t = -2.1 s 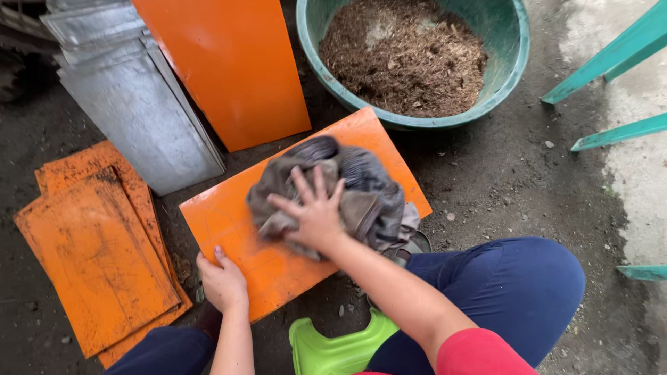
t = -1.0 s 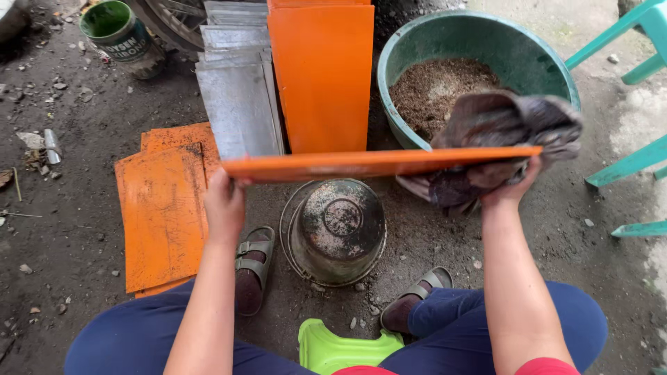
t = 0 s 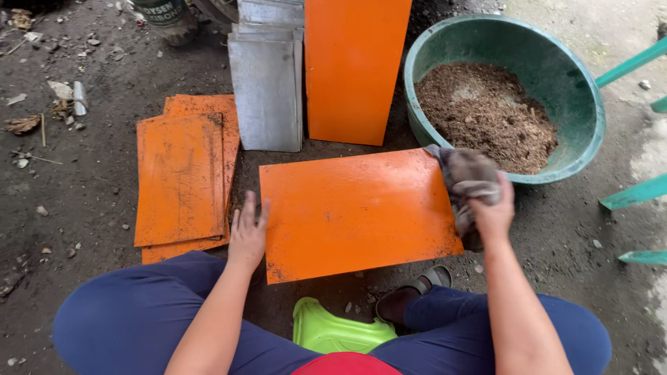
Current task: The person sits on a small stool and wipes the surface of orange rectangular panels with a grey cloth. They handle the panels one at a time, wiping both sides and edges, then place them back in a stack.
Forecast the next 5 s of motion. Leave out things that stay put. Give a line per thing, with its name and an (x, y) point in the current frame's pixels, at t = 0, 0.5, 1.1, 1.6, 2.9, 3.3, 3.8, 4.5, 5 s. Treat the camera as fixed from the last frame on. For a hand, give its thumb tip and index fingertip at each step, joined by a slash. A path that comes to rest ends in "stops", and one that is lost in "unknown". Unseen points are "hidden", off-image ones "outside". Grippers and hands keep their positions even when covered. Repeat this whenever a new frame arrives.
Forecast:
grey cloth: (469, 187) (421, 141) (296, 236) (448, 188) (341, 178) (496, 194) (333, 216) (525, 210) (405, 183)
left hand: (252, 229)/(266, 198) (267, 222)/(277, 223) (262, 234)/(275, 228) (265, 222)/(273, 220) (255, 225)/(262, 230) (260, 222)/(268, 229) (253, 220)/(264, 225) (259, 215)/(269, 219) (237, 262)/(259, 255)
right hand: (469, 197)/(499, 167) (433, 143)/(460, 103) (289, 254)/(285, 219) (488, 185)/(489, 164) (332, 205)/(317, 178) (492, 199)/(500, 174) (305, 257)/(297, 224) (542, 205)/(547, 181) (421, 176)/(425, 146)

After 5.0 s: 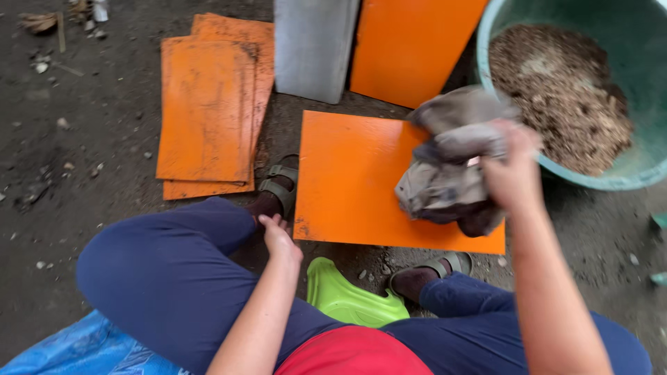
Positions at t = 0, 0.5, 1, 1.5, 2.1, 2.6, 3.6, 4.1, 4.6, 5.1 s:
orange rectangular panel: (396, 182) (407, 185) (403, 182) (398, 179) (402, 178) (402, 178) (396, 189) (394, 191) (394, 157) (416, 138)
grey cloth: (459, 161) (340, 162) (362, 190) (494, 131) (408, 178) (358, 207) (386, 197) (557, 208) (561, 162) outside
left hand: (258, 211)/(280, 206) (257, 223)/(285, 201) (247, 219)/(276, 200) (253, 211)/(280, 193) (257, 209)/(285, 191) (245, 201)/(282, 179) (299, 165)/(293, 159) (292, 133)/(287, 131) (297, 90)/(296, 83) (272, 82)/(281, 79)
right hand: (480, 157)/(495, 123) (328, 196)/(308, 174) (370, 226)/(349, 215) (529, 143)/(522, 115) (368, 195)/(385, 142) (347, 235)/(330, 232) (356, 216)/(361, 179) (568, 193)/(603, 183) (565, 170)/(596, 155) outside

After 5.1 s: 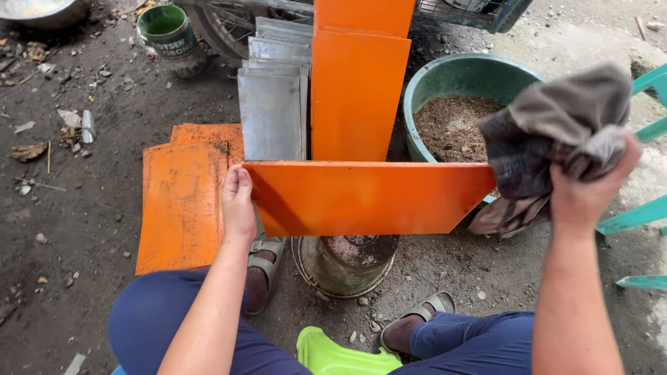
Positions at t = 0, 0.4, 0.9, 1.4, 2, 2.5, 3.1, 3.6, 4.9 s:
orange rectangular panel: (365, 197) (366, 201) (349, 205) (366, 199) (362, 201) (351, 199) (349, 197) (360, 194) (370, 164)
grey cloth: (552, 141) (284, 151) (469, 159) (276, 153) (520, 158) (487, 186) (493, 167) (498, 204) (401, 81)
left hand: (242, 172)/(249, 169) (235, 165)/(244, 154) (238, 167)/(246, 174) (228, 169)/(234, 165) (227, 170)/(236, 174) (215, 167)/(223, 172) (216, 171)/(224, 177) (207, 183)/(218, 186) (316, 63)/outside
right hand: (549, 164)/(592, 139) (289, 166)/(267, 131) (473, 167)/(472, 142) (276, 171)/(258, 153) (518, 175)/(552, 161) (493, 203)/(511, 198) (487, 181)/(510, 165) (492, 197)/(513, 175) (415, 112)/(427, 38)

